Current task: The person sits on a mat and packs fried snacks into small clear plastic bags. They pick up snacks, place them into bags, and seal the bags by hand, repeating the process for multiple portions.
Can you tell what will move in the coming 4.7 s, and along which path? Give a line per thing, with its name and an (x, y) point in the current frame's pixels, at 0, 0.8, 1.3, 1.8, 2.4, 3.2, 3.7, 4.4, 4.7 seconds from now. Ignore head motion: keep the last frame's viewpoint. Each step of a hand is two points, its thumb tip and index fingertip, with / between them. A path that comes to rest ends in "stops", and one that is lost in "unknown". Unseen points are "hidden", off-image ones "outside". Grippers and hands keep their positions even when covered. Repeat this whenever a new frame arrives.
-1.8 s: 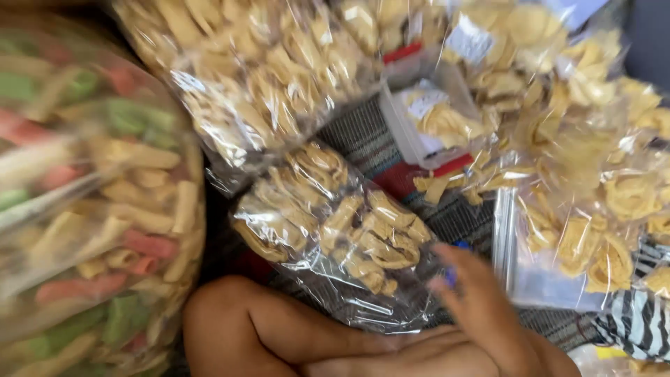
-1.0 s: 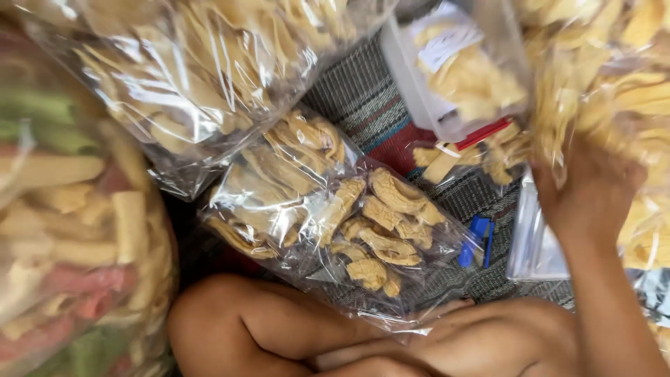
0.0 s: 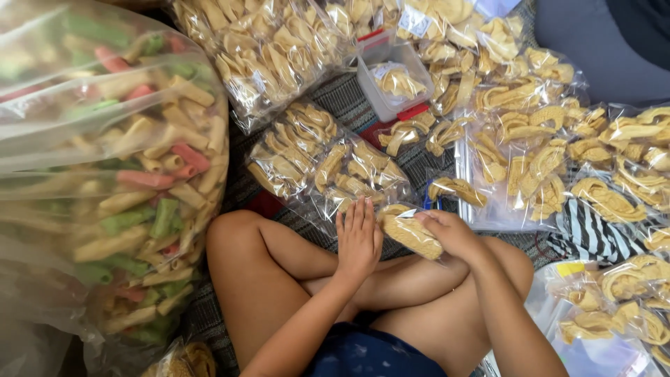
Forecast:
small packet of yellow crackers: (411, 232) (361, 214) (347, 212) stops
left hand: (376, 226)/(372, 200) (342, 235)/(316, 226) (334, 220)/(342, 216) (345, 237)/(334, 220) (345, 233)/(337, 223) (340, 233)/(338, 223) stops
right hand: (415, 220)/(410, 217) (354, 231)/(363, 218) (351, 222)/(352, 206) (352, 218)/(350, 193) (348, 223)/(343, 203) stops

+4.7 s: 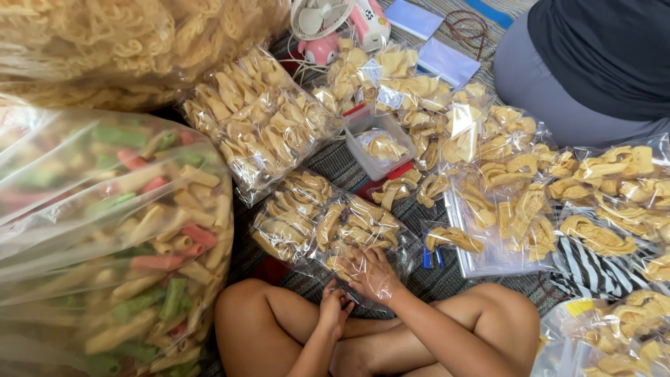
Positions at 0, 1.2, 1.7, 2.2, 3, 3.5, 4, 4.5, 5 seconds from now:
small packet of curved yellow crackers: (453, 239) (453, 239) (453, 239) (453, 239) (453, 239) (453, 239) (453, 239) (448, 234) (542, 125)
right hand: (350, 284)/(339, 258) (348, 287)/(338, 259) (350, 281)/(341, 252) (366, 287)/(346, 275) (380, 303)/(367, 281) (455, 225)/(453, 209) (471, 230)/(468, 212) (451, 247)/(448, 225) (533, 157)/(551, 131)

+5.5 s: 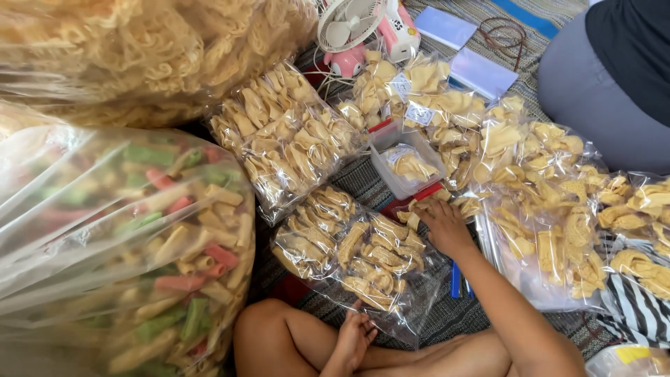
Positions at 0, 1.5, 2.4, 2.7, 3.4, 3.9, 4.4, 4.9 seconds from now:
large clear bag being filled with snack packets: (354, 254) (363, 280) stops
small packet of curled cracker strips: (421, 210) (378, 363) (380, 351) (377, 352) (368, 334) (364, 327) (394, 284) (383, 212)
left hand: (364, 319)/(360, 300) (378, 352)/(381, 344) (375, 352)/(378, 340) (374, 351)/(375, 341) (360, 334)/(371, 322) (363, 330)/(361, 315) (326, 317)/(355, 303) (334, 315)/(356, 304)
right hand: (431, 233)/(416, 207) (649, 257)/outside (388, 376)/(391, 336) (386, 376)/(386, 339) (381, 363)/(377, 317) (371, 354)/(373, 309) (408, 324)/(420, 273) (393, 254)/(411, 185)

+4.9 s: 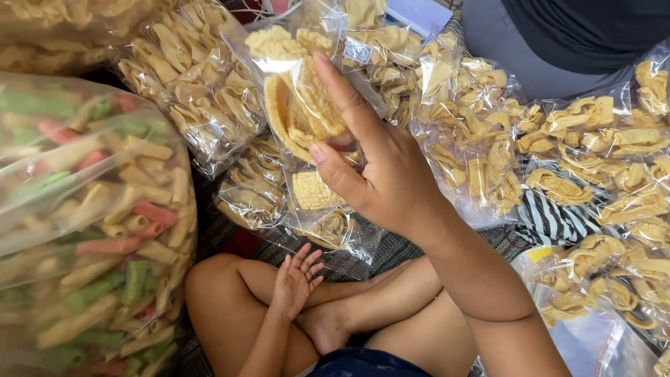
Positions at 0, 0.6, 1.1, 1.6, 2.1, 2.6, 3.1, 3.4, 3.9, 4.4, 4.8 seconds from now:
large clear bag being filled with snack packets: (291, 201) (291, 201) (291, 201) (306, 200) (296, 205) (284, 208) (288, 207) (291, 204) (295, 203) stops
small packet of curled cracker strips: (304, 110) (322, 250) (335, 265) (431, 254) (361, 248) (319, 245) (319, 250) (324, 248) (322, 252) (322, 251) (317, 254)
left hand: (288, 256)/(309, 244) (298, 264)/(327, 251) (330, 248)/(333, 242) (378, 265)/(360, 258) (348, 261)/(344, 266) (334, 274)/(328, 273) (298, 247)/(284, 250) (298, 240)/(284, 246) (304, 243)/(281, 251) (305, 247)/(281, 248) (301, 249)/(280, 248)
right hand: (316, 151)/(324, 68) (329, 264)/(326, 214) (350, 297)/(344, 259) (424, 248)/(422, 242) (367, 243)/(359, 232) (330, 259)/(331, 244) (333, 268)/(323, 257) (330, 268)/(324, 250) (337, 260)/(330, 249) (333, 253)/(335, 249) (330, 252)/(330, 240)

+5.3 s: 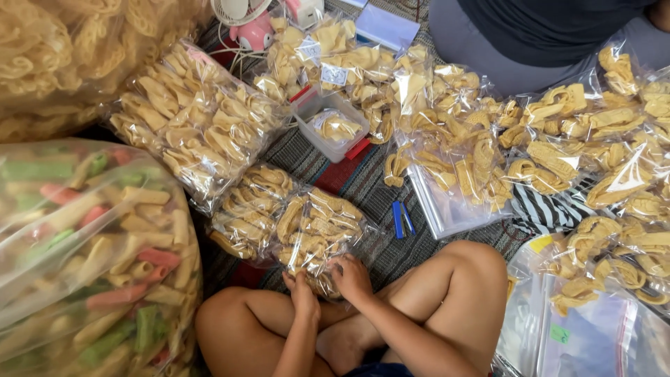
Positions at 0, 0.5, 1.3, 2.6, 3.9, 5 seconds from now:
left hand: (301, 271)/(283, 272) (304, 270)/(285, 270) (306, 268)/(283, 275) (294, 267)/(286, 273) (335, 252)/(327, 223) (338, 238)/(336, 214)
right hand: (333, 265)/(329, 263) (338, 263)/(337, 261) (346, 277)/(351, 270) (342, 271)/(343, 262) (341, 241)/(338, 246) (367, 221)/(368, 222)

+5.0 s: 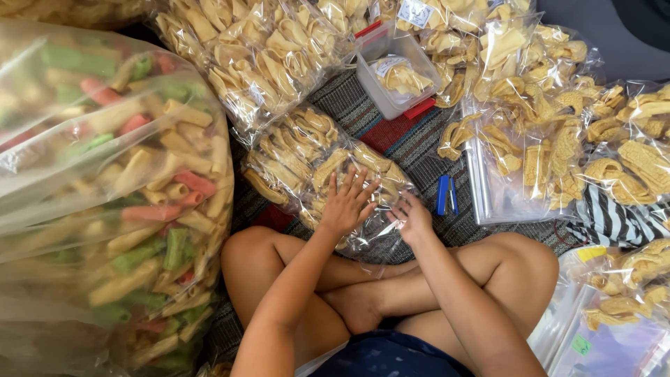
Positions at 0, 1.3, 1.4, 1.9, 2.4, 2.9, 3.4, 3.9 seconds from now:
large clear bag being filled with snack packets: (330, 176) (326, 183) (328, 186) (399, 271) (410, 277) (404, 253) (396, 239) (398, 242)
small packet of pale yellow chips: (402, 78) (402, 78) (402, 78) (402, 78) (402, 78) (402, 78) (420, 64) (569, 38)
left hand: (378, 204)/(381, 178) (379, 277)/(378, 270) (375, 279)/(373, 271) (324, 339)/(334, 330) (290, 319)/(304, 310) (280, 282)/(294, 280) (279, 274)/(277, 288) (278, 279)/(291, 284)
right hand: (410, 192)/(409, 193) (408, 205)/(406, 187) (407, 201)/(408, 195) (523, 288)/(507, 254) (549, 279)/(519, 263) (457, 87)/(451, 76) (441, 74)/(445, 58) (396, 111)/(400, 83)

